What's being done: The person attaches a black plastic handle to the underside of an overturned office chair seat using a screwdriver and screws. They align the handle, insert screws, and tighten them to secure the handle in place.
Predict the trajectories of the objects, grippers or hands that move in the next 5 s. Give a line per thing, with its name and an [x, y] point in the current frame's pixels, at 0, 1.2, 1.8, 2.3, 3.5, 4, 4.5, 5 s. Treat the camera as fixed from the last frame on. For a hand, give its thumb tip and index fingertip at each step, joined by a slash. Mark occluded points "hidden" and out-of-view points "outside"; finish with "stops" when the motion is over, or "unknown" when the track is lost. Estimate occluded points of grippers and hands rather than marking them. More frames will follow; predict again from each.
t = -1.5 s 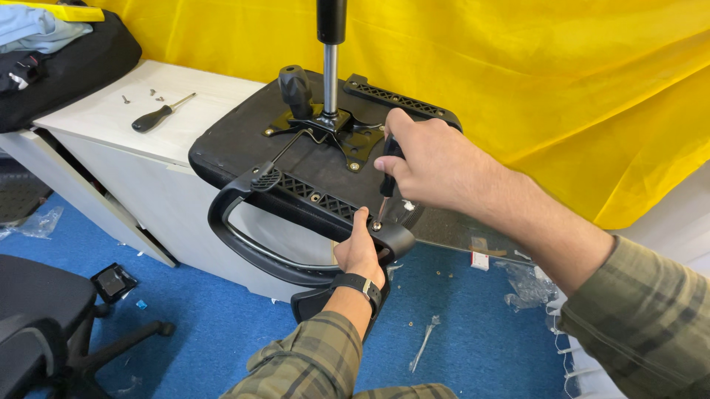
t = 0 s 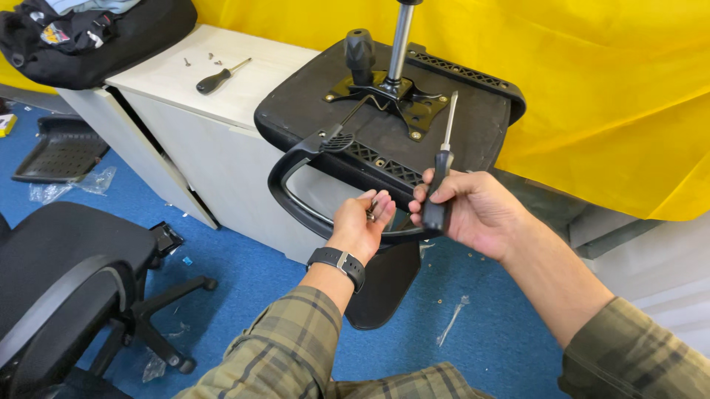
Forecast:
black-handled flathead screwdriver: [443, 164] [330, 148] [330, 108] [318, 104] [324, 104] [312, 112] [304, 119] [301, 121]
black plastic loop armrest handle: [361, 181] [361, 181] [358, 177] [345, 171] [345, 171] [341, 168] [344, 171] [346, 175]
silver screw: [371, 214] [348, 193] [335, 142] [330, 126] [334, 131] [328, 137] [325, 139] hidden
left hand: [369, 199]/[376, 192] [335, 167]/[352, 165] [320, 153]/[321, 170] [319, 139]/[321, 165] [309, 139]/[317, 155] [306, 135]/[321, 156] [309, 137]/[318, 163] [306, 136]/[322, 155]
right hand: [436, 195]/[430, 179] [351, 183]/[351, 178] [333, 137]/[332, 137] [331, 125]/[332, 123] [329, 124]/[335, 126] [328, 132]/[332, 128] [325, 136]/[327, 129] [324, 136]/[323, 130]

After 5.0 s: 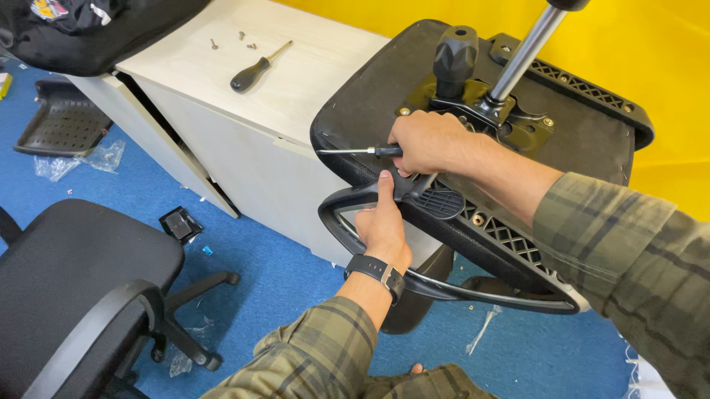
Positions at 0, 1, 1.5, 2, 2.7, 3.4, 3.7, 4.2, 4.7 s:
black-handled flathead screwdriver: [377, 151] [381, 165] [376, 165] [375, 165] [398, 129] [433, 119] [454, 119] [443, 132] [436, 117]
right hand: [408, 173]/[404, 163] [400, 179]/[414, 160] [404, 172]/[412, 160] [403, 174]/[412, 161] [422, 149]/[420, 123] [457, 126]/[451, 99] [465, 110]/[467, 80] [455, 126]/[459, 110] [432, 94]/[453, 77]

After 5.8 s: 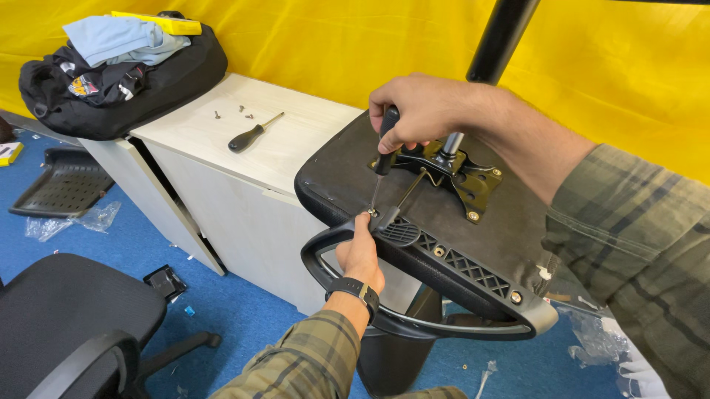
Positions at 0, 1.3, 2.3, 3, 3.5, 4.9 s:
black-handled flathead screwdriver: [385, 158] [388, 152] [428, 222] hidden hidden [412, 118]
left hand: [364, 214]/[374, 232] [366, 214]/[373, 232] [377, 252]/[362, 216] [376, 249]/[368, 209] [378, 246]/[376, 211] [379, 246]/[373, 214]
right hand: [386, 148]/[389, 135] [394, 139]/[380, 105] [415, 256]/[424, 231] [403, 256]/[411, 231] [403, 258]/[415, 232] [412, 114]/[418, 57]

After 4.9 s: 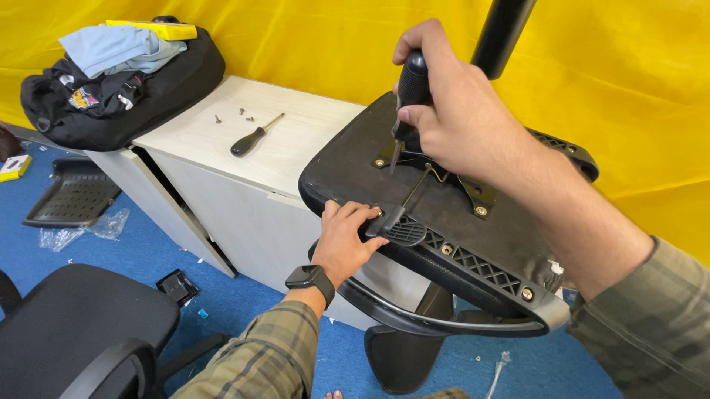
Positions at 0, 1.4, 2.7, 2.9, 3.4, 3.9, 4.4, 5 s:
black-handled flathead screwdriver: [406, 116] [398, 158] [390, 162] [391, 164] [386, 163] [388, 163] [386, 166] [401, 164]
right hand: [406, 112]/[408, 54] [384, 150]/[413, 122] [383, 138]/[391, 116] [384, 144]/[400, 131] [382, 143]/[395, 125] [384, 147]/[390, 128] [383, 156]/[392, 129] [399, 152]/[426, 130]

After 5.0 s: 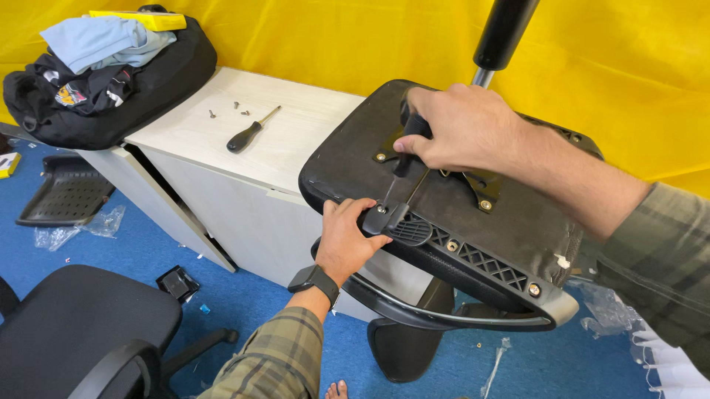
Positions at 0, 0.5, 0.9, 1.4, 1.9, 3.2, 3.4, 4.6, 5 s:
black-handled flathead screwdriver: [404, 160] [398, 161] [400, 157] [396, 162] [394, 166] [391, 155] [389, 156] [392, 150] [393, 152]
right hand: [402, 148]/[429, 124] [403, 159]/[399, 132] [396, 139]/[411, 121] [399, 158]/[409, 137] [389, 171]/[387, 141] [385, 139]/[395, 115] [381, 135]/[396, 112] [381, 133]/[405, 108] [387, 135]/[400, 121]

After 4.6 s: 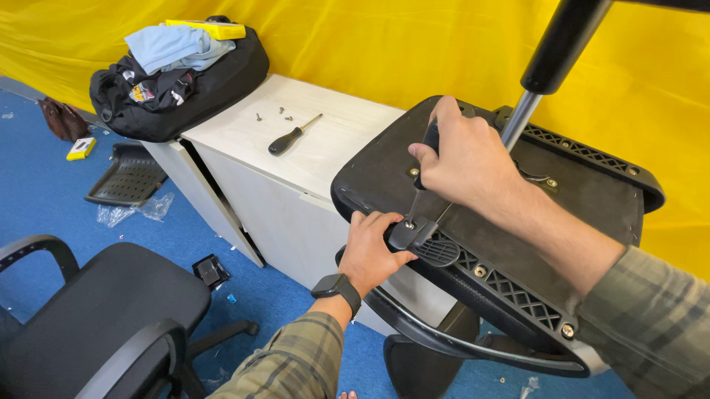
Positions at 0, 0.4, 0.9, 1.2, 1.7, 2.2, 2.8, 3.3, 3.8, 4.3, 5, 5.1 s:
black-handled flathead screwdriver: [425, 168] [426, 170] [423, 175] [428, 171] [421, 172] [422, 170] [442, 178] [431, 179] [422, 175] [431, 174] [425, 177] [424, 179]
right hand: [416, 150]/[443, 126] [421, 153]/[436, 140] [417, 134]/[440, 124] [423, 140]/[448, 129] [416, 160]/[421, 142] [415, 149]/[439, 130] [454, 151]/[480, 136] [425, 156]/[455, 163] [415, 148]/[442, 134] [434, 151]/[458, 133] [424, 157]/[450, 128] [423, 161]/[446, 130]

